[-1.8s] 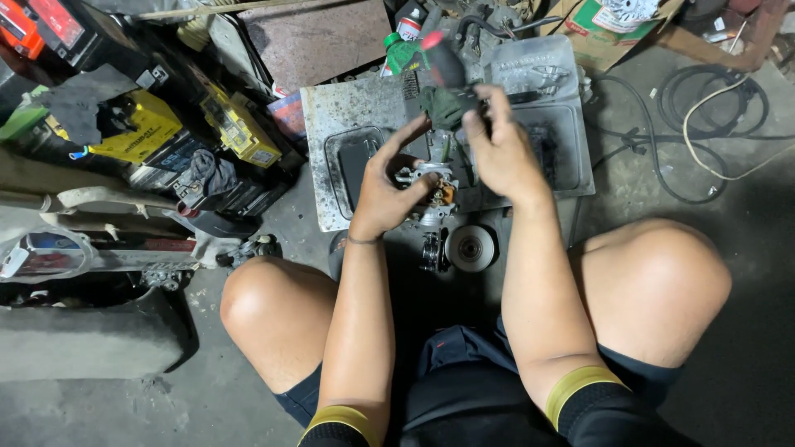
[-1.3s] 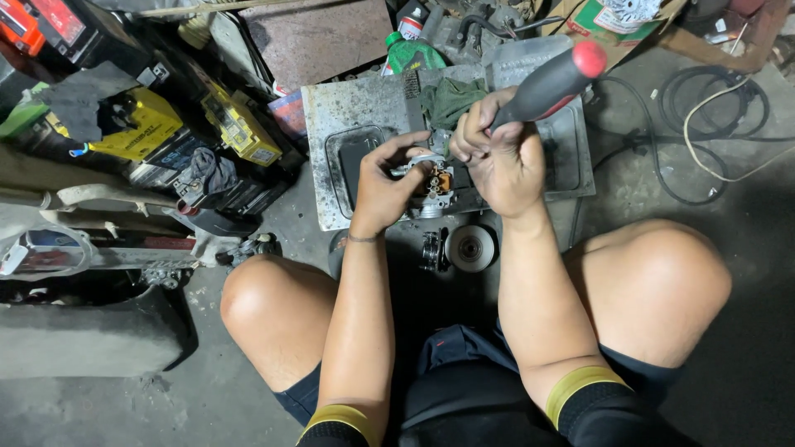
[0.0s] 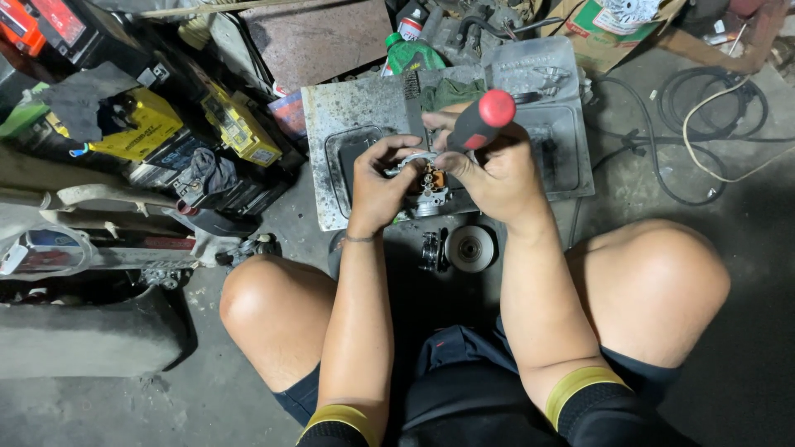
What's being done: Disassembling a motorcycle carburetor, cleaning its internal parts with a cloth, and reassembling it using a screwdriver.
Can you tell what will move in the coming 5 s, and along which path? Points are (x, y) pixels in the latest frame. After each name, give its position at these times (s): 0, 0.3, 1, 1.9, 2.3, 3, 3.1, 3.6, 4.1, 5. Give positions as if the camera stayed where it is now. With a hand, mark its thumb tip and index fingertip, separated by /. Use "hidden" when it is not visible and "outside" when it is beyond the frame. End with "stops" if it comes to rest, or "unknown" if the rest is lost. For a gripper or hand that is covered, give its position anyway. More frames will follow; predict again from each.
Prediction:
red and black screwdriver: (470, 133) (469, 122) (456, 136) (490, 140) (470, 152) (472, 149) (464, 149) (467, 150) (461, 159) (470, 159)
right hand: (428, 163)/(433, 124) (426, 142)/(436, 96) (431, 157)/(485, 103) (466, 149)/(511, 117) (453, 159)/(484, 129) (495, 178)/(461, 113) (473, 151)/(448, 132) (485, 148)/(444, 140) (470, 164)/(437, 149) (504, 163)/(451, 140)

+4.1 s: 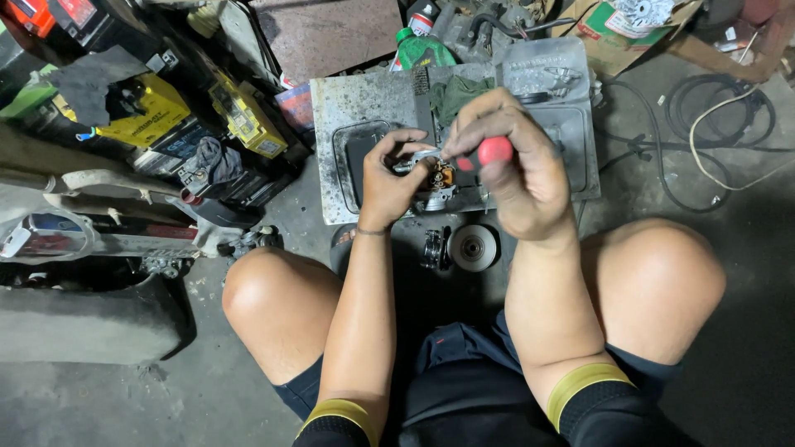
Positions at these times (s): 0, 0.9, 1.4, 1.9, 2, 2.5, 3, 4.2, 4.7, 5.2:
red and black screwdriver: (477, 158) (486, 159) (485, 162) (486, 157) (480, 156) (478, 157) (485, 156) (488, 158) (491, 169) (499, 158)
right hand: (487, 163)/(452, 147) (523, 163)/(468, 139) (528, 191)/(478, 143) (533, 182)/(476, 129) (518, 160)/(468, 141) (497, 158)/(463, 145) (471, 164)/(495, 129) (538, 159)/(473, 140) (506, 168)/(465, 175) (517, 154)/(475, 157)

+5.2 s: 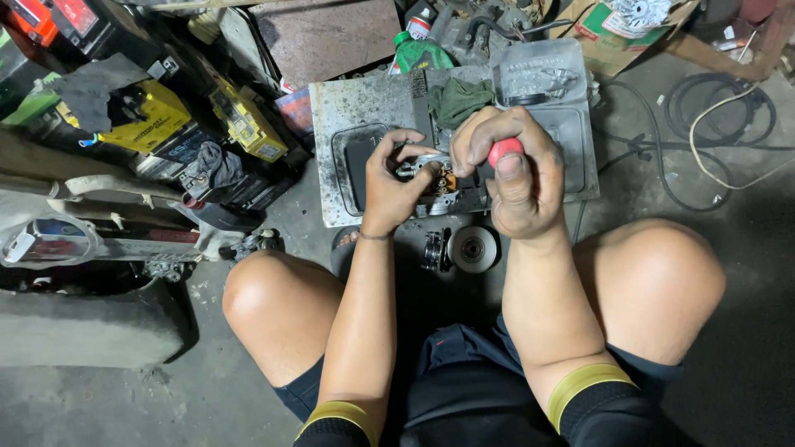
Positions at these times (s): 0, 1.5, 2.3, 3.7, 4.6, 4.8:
red and black screwdriver: (492, 159) (455, 137) (452, 138) (453, 147) (477, 99) (464, 124)
metal carburetor with orange floats: (434, 183) (421, 175) (420, 174) (424, 177) (401, 164) (394, 162)
left hand: (437, 167)/(420, 140) (396, 140)/(393, 117) (397, 142)/(387, 112) (399, 142)/(389, 113) (340, 133)/(364, 106) (329, 139)/(353, 107)
right hand: (509, 154)/(469, 158) (439, 183)/(439, 141) (431, 191)/(467, 171) (431, 201)/(446, 160) (480, 130)/(479, 107) (470, 153)/(472, 138)

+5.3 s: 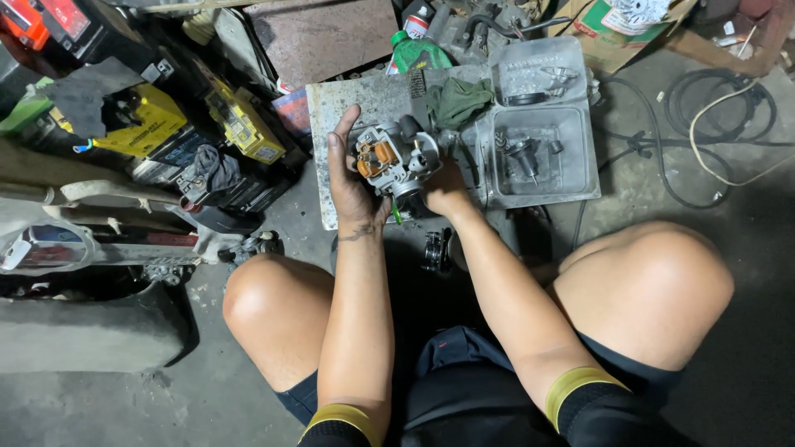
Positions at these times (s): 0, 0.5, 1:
metal carburetor with orange floats: (393, 159) (403, 164) (421, 172)
left hand: (328, 139)/(350, 113) (366, 132)/(367, 114) (396, 138)/(393, 123)
right hand: (428, 178)/(437, 159) (440, 178)/(441, 158) (462, 133)/(441, 123)

